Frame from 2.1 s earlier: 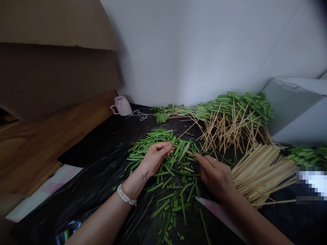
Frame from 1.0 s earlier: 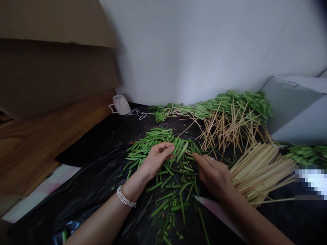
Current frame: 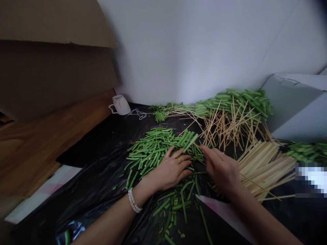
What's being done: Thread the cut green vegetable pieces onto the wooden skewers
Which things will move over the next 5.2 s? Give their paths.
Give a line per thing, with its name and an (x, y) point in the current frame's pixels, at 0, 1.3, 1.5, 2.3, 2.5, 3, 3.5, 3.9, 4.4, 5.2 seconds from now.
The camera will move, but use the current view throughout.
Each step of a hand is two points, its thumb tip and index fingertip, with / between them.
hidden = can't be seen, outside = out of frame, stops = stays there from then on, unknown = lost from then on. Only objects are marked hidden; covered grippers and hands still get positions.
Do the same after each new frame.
wooden skewer with green vegetable pieces: (193, 142) (187, 147) (187, 148) (186, 149) stops
cut green vegetable piece: hidden (169, 139) (169, 139) (171, 139) (166, 136) (137, 130) hidden hidden hidden hidden
cut green vegetable piece: hidden hidden hidden hidden hidden hidden hidden (155, 138) (169, 143) (169, 144)
left hand: (191, 173)/(194, 165) (170, 141)/(172, 140) (171, 141)/(172, 140) (173, 143)/(172, 141) (167, 138)/(165, 137) (144, 136)/(144, 134) (152, 152)/(152, 148) (158, 139)/(159, 139) (170, 144)/(170, 142) (170, 145)/(170, 142)
right hand: (207, 154)/(201, 147) (204, 158)/(195, 152) (203, 159)/(195, 152) (203, 160)/(194, 152) stops

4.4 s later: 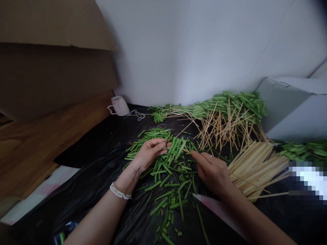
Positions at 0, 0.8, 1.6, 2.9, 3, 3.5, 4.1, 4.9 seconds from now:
left hand: (167, 144)/(168, 142) (168, 145)/(167, 143) (170, 146)/(168, 146) (177, 154)/(177, 153) (178, 154)/(178, 152) (175, 150)/(173, 148) (175, 151)/(170, 153) (183, 162)/(183, 152)

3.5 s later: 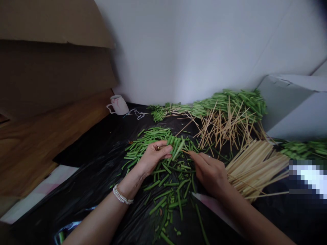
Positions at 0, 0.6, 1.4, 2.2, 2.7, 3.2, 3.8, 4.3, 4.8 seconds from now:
wooden skewer with green vegetable pieces: (180, 150) (180, 152) (179, 152) (176, 154) (175, 155) (179, 151) (180, 152) (181, 151) (183, 151)
cut green vegetable piece: (169, 142) (167, 144) (166, 144) (162, 147) (162, 148) (166, 143) (166, 145) (167, 143) (169, 142)
left hand: (174, 149)/(173, 147) (174, 151)/(169, 153) (182, 161)/(182, 152) (158, 136)/(180, 152) (163, 137)/(181, 155) (163, 138)/(178, 148) (177, 153)/(177, 153) (176, 150)/(176, 149) (174, 148)/(174, 147)
right hand: (198, 161)/(188, 153) (197, 162)/(187, 155) (195, 163)/(186, 155) (195, 165)/(183, 156) (193, 165)/(182, 158) (195, 162)/(185, 155) (194, 163)/(184, 158) (196, 161)/(187, 154) (197, 161)/(187, 154)

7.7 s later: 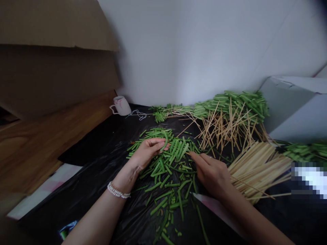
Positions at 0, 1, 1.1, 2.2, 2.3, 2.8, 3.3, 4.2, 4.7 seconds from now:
wooden skewer with green vegetable pieces: (183, 151) (182, 152) (182, 151) (202, 79) (222, 78) (222, 92) hidden hidden hidden
left hand: (167, 143)/(167, 141) (171, 146)/(170, 148) (170, 145)/(170, 148) (151, 130)/(155, 128) (151, 130)/(156, 129) (155, 131)/(159, 131) (161, 136)/(163, 136) (180, 163)/(179, 161) (180, 162)/(178, 160)
right hand: (198, 161)/(189, 154) (198, 162)/(188, 154) (198, 162)/(188, 155) (236, 133)/(230, 133) (241, 130)/(233, 133) (237, 132)/(229, 130) (241, 131)/(246, 125) (230, 141)/(227, 145) (304, 131)/(280, 135)

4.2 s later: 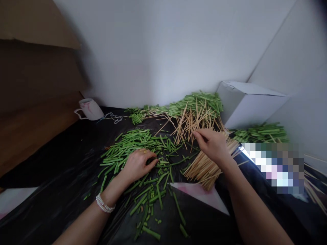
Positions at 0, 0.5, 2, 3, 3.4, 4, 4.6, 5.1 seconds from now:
bare wooden skewer: hidden hidden (170, 152) (159, 159) (160, 158) (161, 153) (162, 150) (161, 149)
left hand: (158, 160)/(157, 159) (158, 159)/(156, 158) (149, 149)/(151, 150) (145, 151)/(140, 145) (140, 143)/(144, 147) (136, 147)/(139, 147) (139, 148)/(141, 149) (141, 144)/(142, 141)
right hand: (194, 134)/(194, 138) (234, 121)/(223, 125) (180, 152)/(174, 150) (170, 160)/(163, 156) (173, 158)/(163, 155) (175, 157)/(165, 151) (176, 155)/(165, 148) (176, 157)/(165, 148)

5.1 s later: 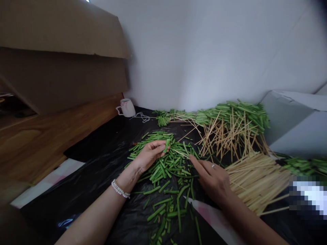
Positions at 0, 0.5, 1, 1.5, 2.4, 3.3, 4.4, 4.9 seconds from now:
cut green vegetable piece: (167, 146) (172, 150) (173, 149) (173, 150) (172, 151) (173, 150) (168, 149) (169, 148)
left hand: (167, 147)/(167, 144) (172, 152)/(171, 148) (172, 153)/(171, 148) (173, 154)/(171, 149) (174, 155)/(172, 151) (171, 153)/(172, 149) (169, 150)/(168, 150) (169, 151)/(168, 148)

